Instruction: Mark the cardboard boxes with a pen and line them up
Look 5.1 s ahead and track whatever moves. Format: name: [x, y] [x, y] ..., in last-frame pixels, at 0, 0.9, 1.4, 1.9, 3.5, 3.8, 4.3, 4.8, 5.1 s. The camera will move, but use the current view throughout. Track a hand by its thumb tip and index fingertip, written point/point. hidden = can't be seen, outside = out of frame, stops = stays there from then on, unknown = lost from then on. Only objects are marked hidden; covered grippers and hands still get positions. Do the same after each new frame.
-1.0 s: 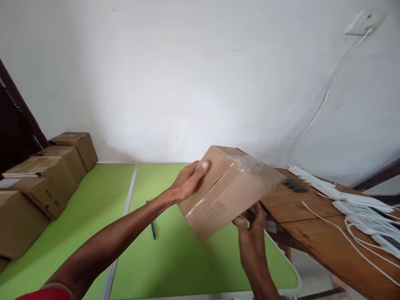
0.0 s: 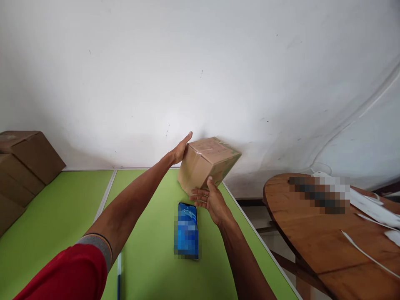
cardboard box with green print: [208, 165] [189, 166] stops
left hand: [193, 130]/[205, 147] [139, 183]/[149, 179] outside unknown
right hand: [209, 176]/[200, 183] [187, 193]/[193, 195] unknown

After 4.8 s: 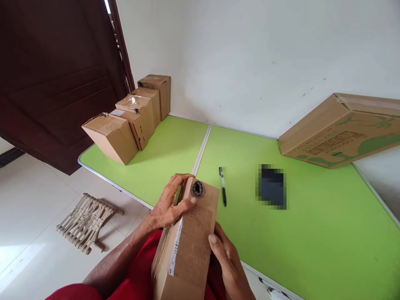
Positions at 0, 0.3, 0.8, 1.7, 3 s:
black and clear pen: [223, 186] [223, 186] [223, 186] [223, 179] [274, 178]
left hand: [197, 200]/[197, 181] [212, 207]/[214, 185] [200, 189]/[204, 184] [208, 210]/[210, 185] [199, 206]/[201, 181]
right hand: [208, 229]/[198, 212] [214, 195]/[216, 190] [208, 191]/[205, 184] [221, 188]/[228, 194] [253, 166]/[242, 175]

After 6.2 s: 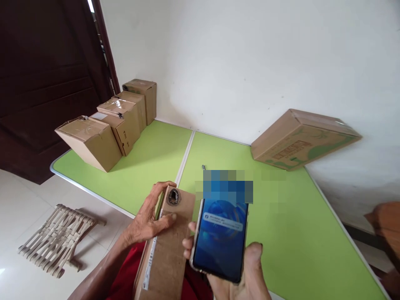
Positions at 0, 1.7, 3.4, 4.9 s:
narrow taped cardboard box: [166, 246] [341, 249] hidden [277, 174]
plain cardboard box with torn corner: [89, 143] [89, 143] [89, 143] [158, 186]
smartphone: [221, 229] hidden hidden [226, 207]
left hand: [174, 214]/[176, 187] [256, 225]/[228, 166] [62, 134]/[48, 127] unknown
right hand: [257, 230]/[214, 219] [257, 243]/[262, 212] [167, 175]/[165, 175] [198, 202]/[181, 179]

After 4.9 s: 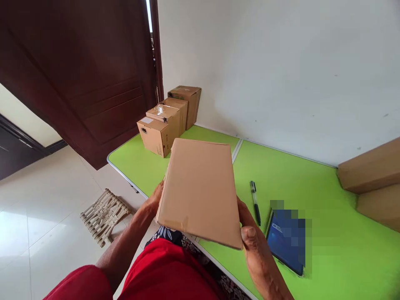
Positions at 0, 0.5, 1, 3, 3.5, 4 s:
plain cardboard box with torn corner: [201, 192] [200, 197] [210, 205] outside outside outside
right hand: [246, 222]/[222, 190] [255, 209]/[223, 186] [254, 205]/[221, 190] unknown

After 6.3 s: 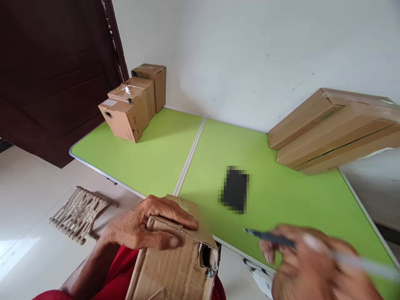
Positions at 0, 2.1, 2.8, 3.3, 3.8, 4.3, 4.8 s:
plain cardboard box with torn corner: [176, 254] [179, 273] [164, 274] [177, 265] [180, 250] [202, 238] [217, 231]
black and clear pen: [319, 253] [201, 173] stops
smartphone: [235, 189] hidden hidden [261, 198] [225, 174] stops
left hand: [180, 249]/[202, 229] [186, 249]/[203, 230] [184, 249]/[198, 229] [180, 244]/[193, 226] [178, 237]/[194, 216] unknown

